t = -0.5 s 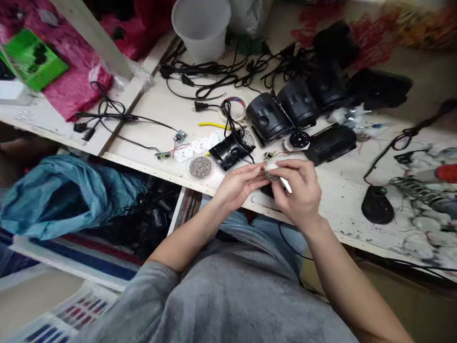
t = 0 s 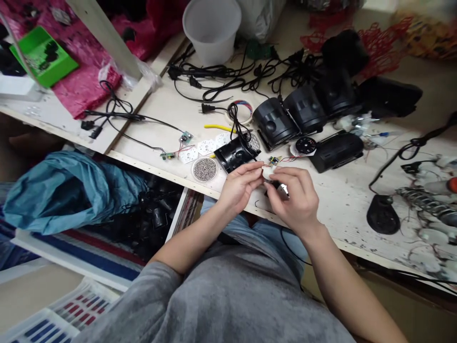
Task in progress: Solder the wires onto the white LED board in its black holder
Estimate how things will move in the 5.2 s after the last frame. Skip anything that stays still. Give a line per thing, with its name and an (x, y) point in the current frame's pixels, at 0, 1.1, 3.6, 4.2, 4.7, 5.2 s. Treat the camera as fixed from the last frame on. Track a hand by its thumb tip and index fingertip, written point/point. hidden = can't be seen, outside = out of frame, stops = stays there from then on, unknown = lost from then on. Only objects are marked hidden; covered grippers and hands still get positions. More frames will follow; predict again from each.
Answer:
white LED board: (269, 173) (282, 193) hidden hidden (197, 137) (199, 128)
black rectangular holder: (280, 191) (289, 191) (279, 193) stops
black power cord with narrow green circuit board: (123, 129) (123, 129) (123, 129) (123, 129) (110, 130) (113, 129)
left hand: (262, 171)/(262, 163) (282, 202)/(284, 185) (195, 151)/(195, 153) (190, 161)/(183, 150) (176, 141)/(173, 154) unknown
right hand: (270, 183)/(268, 175) (293, 197)/(297, 191) (249, 89)/(250, 77) (194, 151)/(196, 144) (181, 138)/(184, 141) (188, 137)/(188, 138)

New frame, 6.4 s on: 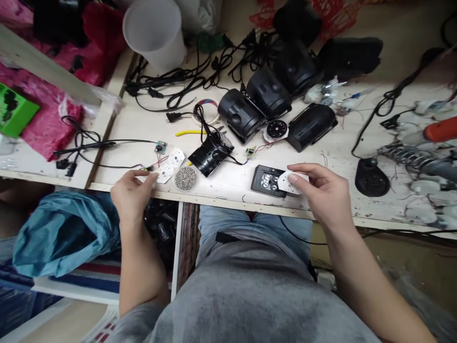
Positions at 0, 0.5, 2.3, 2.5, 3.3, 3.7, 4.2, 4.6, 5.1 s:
white LED board: (291, 182) (267, 181) stops
soldering iron: hidden hidden hidden (445, 249) (438, 244) (436, 238) (426, 248) (433, 252) (376, 252)
small white motor with thin wires: (320, 177) (320, 177) (320, 177) (320, 177) (320, 177) (320, 177) (320, 177) (335, 193) hidden
left hand: (154, 173)/(147, 177) (241, 198)/(244, 176) unknown
right hand: (289, 175)/(289, 170) (271, 172)/(263, 169) unknown

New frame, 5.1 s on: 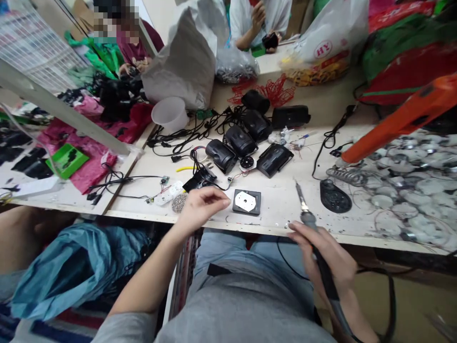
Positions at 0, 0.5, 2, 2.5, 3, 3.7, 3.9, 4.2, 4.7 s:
soldering iron: (319, 252) (254, 224) hidden (267, 218) (270, 222) (267, 205) (276, 194) (275, 201) (233, 224)
black power cord with narrow green circuit board: (118, 189) (118, 189) (118, 189) (114, 193) (108, 193) (102, 193) (102, 196) (118, 205) (121, 203)
small white motor with thin wires: hidden hidden hidden (228, 220) (229, 220) (234, 190) (244, 183) (253, 190) (247, 190)
left hand: (232, 202)/(227, 203) (237, 216)/(238, 217) (162, 198)/(166, 188) (153, 204)/(161, 193) (158, 203)/(157, 204) (134, 187)/(135, 186) (172, 199)/(176, 198) (220, 211)/(220, 210) (222, 217)/(222, 216)
right hand: (294, 233)/(292, 223) (241, 215)/(237, 210) unknown

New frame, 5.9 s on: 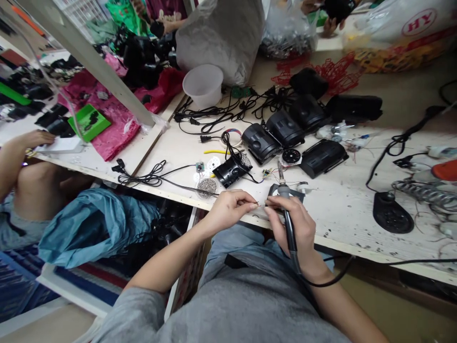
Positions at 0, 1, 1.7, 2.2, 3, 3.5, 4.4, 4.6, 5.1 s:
white LED board: (284, 192) (268, 198) stops
black rectangular holder: (287, 196) (269, 199) stops
soldering iron: (288, 225) (290, 219) (291, 220) (324, 258) (326, 258) (277, 227) (317, 255) stops
black power cord with narrow green circuit board: (154, 176) (159, 174) (160, 175) (159, 176) (161, 174) (159, 175) (161, 175) stops
right hand: (268, 207)/(267, 199) (270, 212)/(275, 200) (271, 212)/(276, 199) (298, 236)/(294, 218) (299, 237)/(293, 221) (260, 208)/(256, 199) (294, 235)/(288, 222) (295, 236)/(288, 224) (293, 237)/(287, 227)

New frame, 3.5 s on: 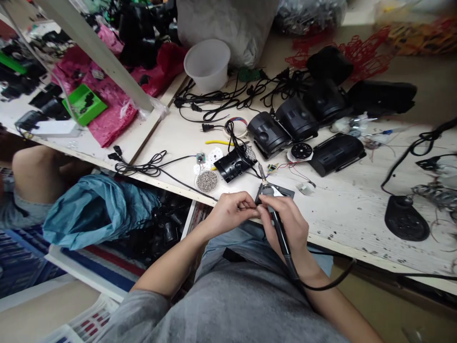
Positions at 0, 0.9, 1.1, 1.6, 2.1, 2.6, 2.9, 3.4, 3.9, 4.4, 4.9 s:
soldering iron: (279, 229) (322, 263) (324, 264) (323, 265) (323, 265) (325, 267) (332, 269) (333, 270) (331, 270) (328, 268) (325, 263)
left hand: (259, 211)/(254, 211) (261, 203)/(257, 205) (261, 202)/(256, 204) (261, 202)/(256, 203) (261, 202)/(256, 204) (261, 202)/(255, 204) (260, 202)/(256, 204) (257, 205)/(256, 203) (258, 204)/(261, 202) (259, 206)/(265, 205) (259, 199)/(257, 202)
right hand: (263, 207)/(259, 197) (298, 238)/(293, 225) (299, 239)/(293, 227) (296, 239)/(291, 229) (296, 240)/(291, 230) (298, 242)/(293, 230) (305, 246)/(300, 231) (303, 244)/(301, 232) (302, 244)/(298, 231) (300, 242)/(297, 230) (298, 241)/(296, 229)

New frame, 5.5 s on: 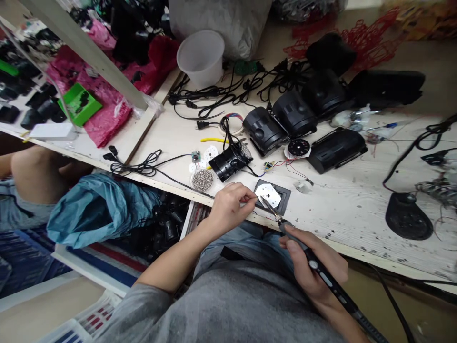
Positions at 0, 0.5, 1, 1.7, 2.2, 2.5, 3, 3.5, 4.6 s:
soldering iron: (316, 264) (314, 264) (312, 265) (328, 269) (416, 306) outside outside outside (408, 283)
small white motor with thin wires: (304, 186) (304, 186) (304, 186) (304, 186) (304, 186) (304, 186) (304, 186) (304, 186) (298, 178)
left hand: (252, 197)/(252, 202) (253, 197)/(255, 202) (252, 197)/(254, 201) (252, 196)/(253, 200) (261, 191)/(257, 192) (291, 167)/(293, 157) (296, 153)/(288, 158) (303, 158)/(299, 159) (299, 175)/(312, 175)
right hand: (289, 240)/(284, 227) (287, 239)/(282, 228) (287, 239)/(282, 227) (299, 242)/(298, 229) unknown

